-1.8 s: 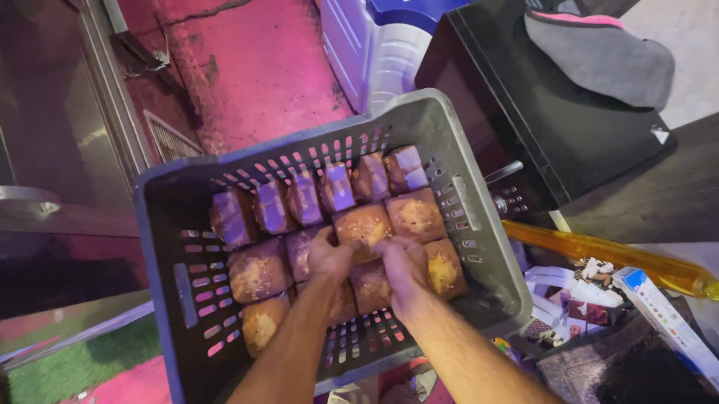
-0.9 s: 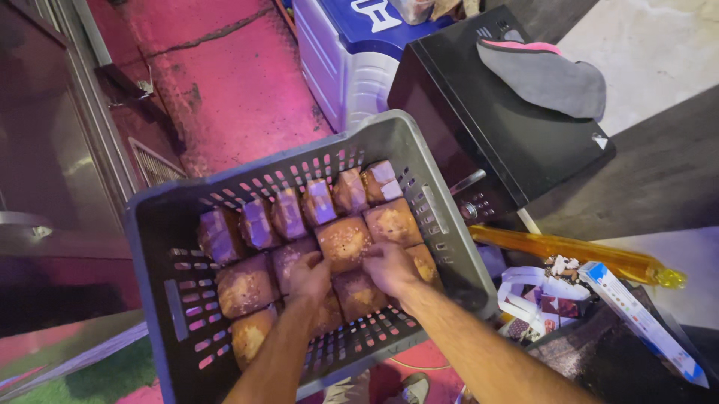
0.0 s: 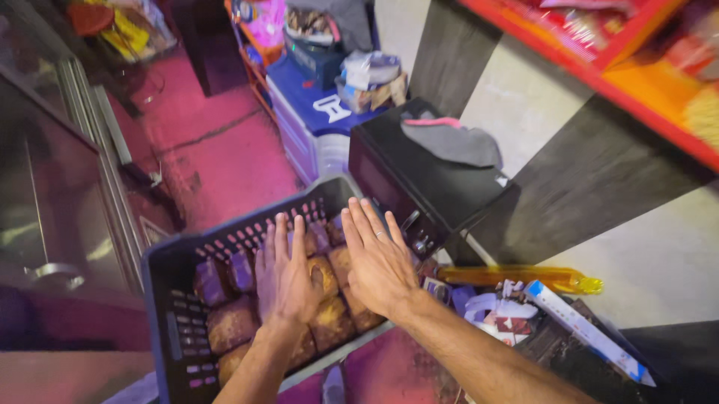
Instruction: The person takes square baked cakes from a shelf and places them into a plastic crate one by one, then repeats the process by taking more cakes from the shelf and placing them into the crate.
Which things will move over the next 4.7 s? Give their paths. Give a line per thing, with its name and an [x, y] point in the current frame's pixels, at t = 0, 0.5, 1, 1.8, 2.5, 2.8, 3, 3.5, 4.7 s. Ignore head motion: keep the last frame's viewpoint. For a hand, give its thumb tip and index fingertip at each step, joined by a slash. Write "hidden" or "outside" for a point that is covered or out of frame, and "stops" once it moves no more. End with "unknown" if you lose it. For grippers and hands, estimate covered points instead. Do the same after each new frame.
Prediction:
left hand: [317, 272]/[297, 218] [408, 179]/[402, 100] outside unknown
right hand: [359, 270]/[347, 213] [497, 190]/[520, 79] unknown

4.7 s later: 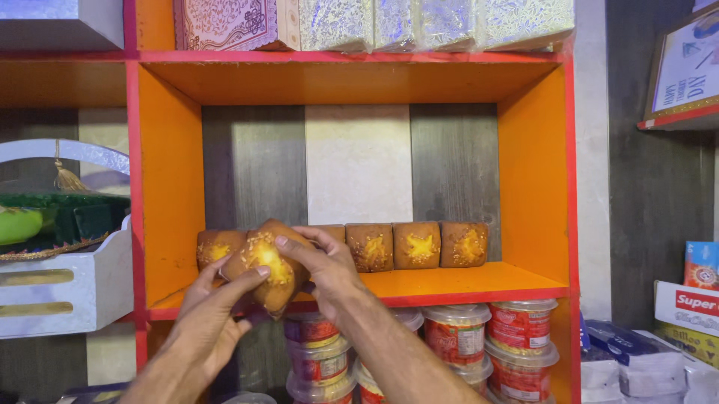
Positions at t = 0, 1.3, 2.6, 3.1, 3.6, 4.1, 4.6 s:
square baked cake: [267, 265] outside hidden hidden hidden hidden hidden
left hand: [270, 275]/[248, 245] outside unknown
right hand: [274, 244]/[283, 232] outside unknown

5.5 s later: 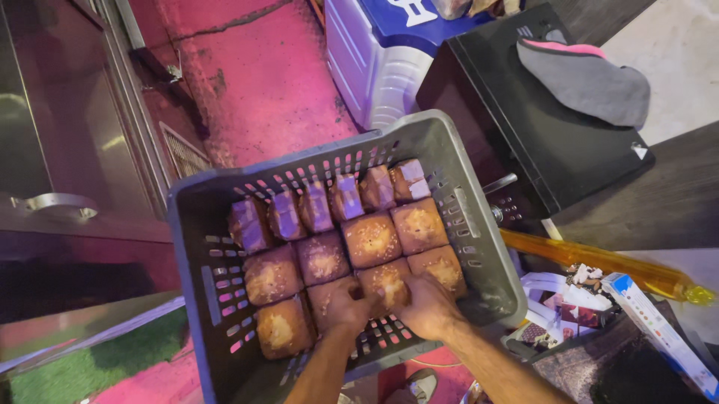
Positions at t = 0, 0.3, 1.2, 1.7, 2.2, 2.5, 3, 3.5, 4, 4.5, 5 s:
left hand: [382, 290]/[370, 286] [364, 287]/[371, 287] [350, 281]/[350, 270] [367, 277]/[359, 265] [391, 255]/[374, 234] [468, 221]/[452, 196] outside unknown
right hand: [393, 302]/[401, 296] [402, 313]/[397, 301] [413, 278]/[411, 267] [446, 273]/[430, 256] [489, 270]/[480, 225] [574, 240]/[559, 173] unknown

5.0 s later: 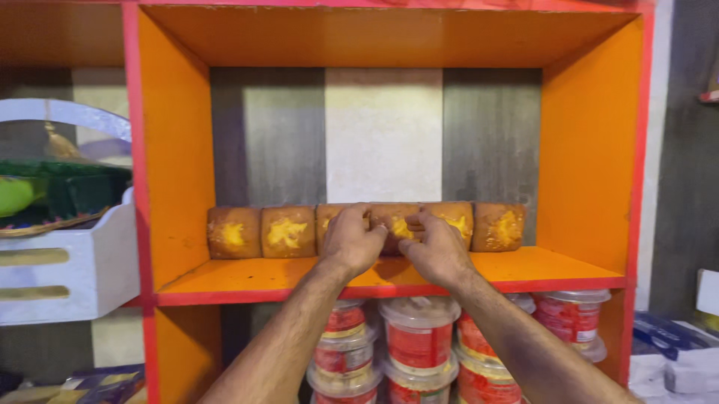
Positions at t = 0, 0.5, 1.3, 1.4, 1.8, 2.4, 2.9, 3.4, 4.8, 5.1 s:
square baked cake: [498, 227] [498, 227] [524, 224] [527, 225] [534, 227] [575, 221] [517, 221] [479, 219] [409, 240] [416, 244]
left hand: [385, 227]/[376, 210] [485, 231]/[469, 212] [486, 226]/[484, 218] [490, 229]/[489, 224] [487, 235]/[482, 223] [547, 231]/[498, 215] [496, 229]/[448, 205] [452, 232]/[406, 204] [384, 252]/[330, 220] [392, 234]/[332, 219]
right hand: [401, 243]/[408, 221] [500, 225]/[509, 205] [503, 239]/[501, 225] [504, 241]/[502, 230] [517, 242]/[524, 224] [542, 223]/[552, 218] [506, 220]/[504, 209] [480, 211]/[485, 207] [414, 225]/[415, 217] [412, 210]/[399, 211]

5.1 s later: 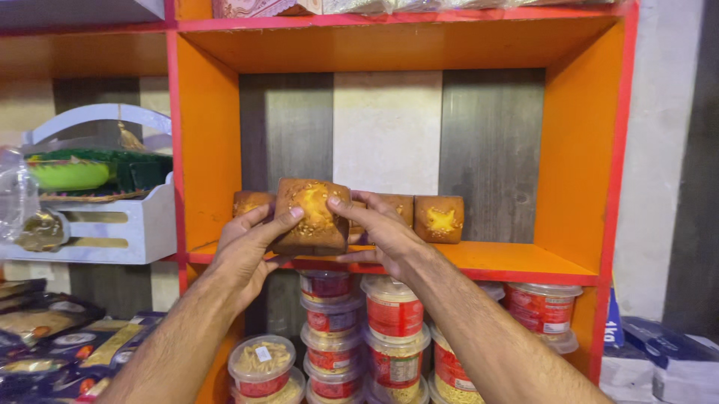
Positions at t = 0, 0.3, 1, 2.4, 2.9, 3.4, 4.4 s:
square baked cake: [311, 215] [264, 241] outside outside outside outside outside
left hand: [313, 211]/[289, 200] [254, 206]/[246, 227] outside outside outside outside unknown
right hand: [324, 195]/[341, 197] [280, 203]/[287, 218] outside outside outside outside outside

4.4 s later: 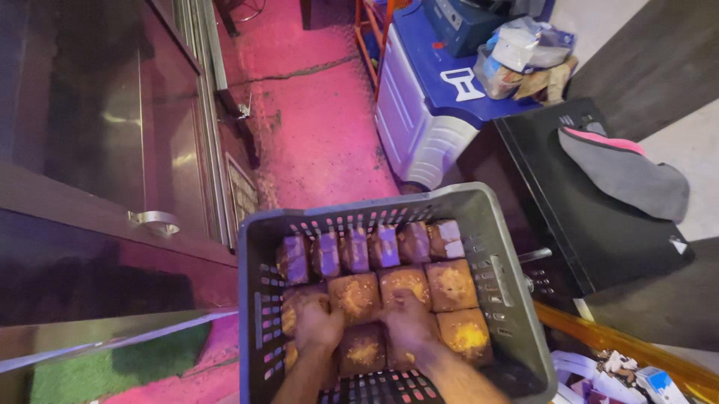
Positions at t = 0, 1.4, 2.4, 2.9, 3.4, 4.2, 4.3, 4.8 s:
left hand: [336, 301]/[334, 306] [428, 258]/[402, 217] unknown
right hand: [371, 312]/[388, 293] [517, 270]/[532, 217] unknown

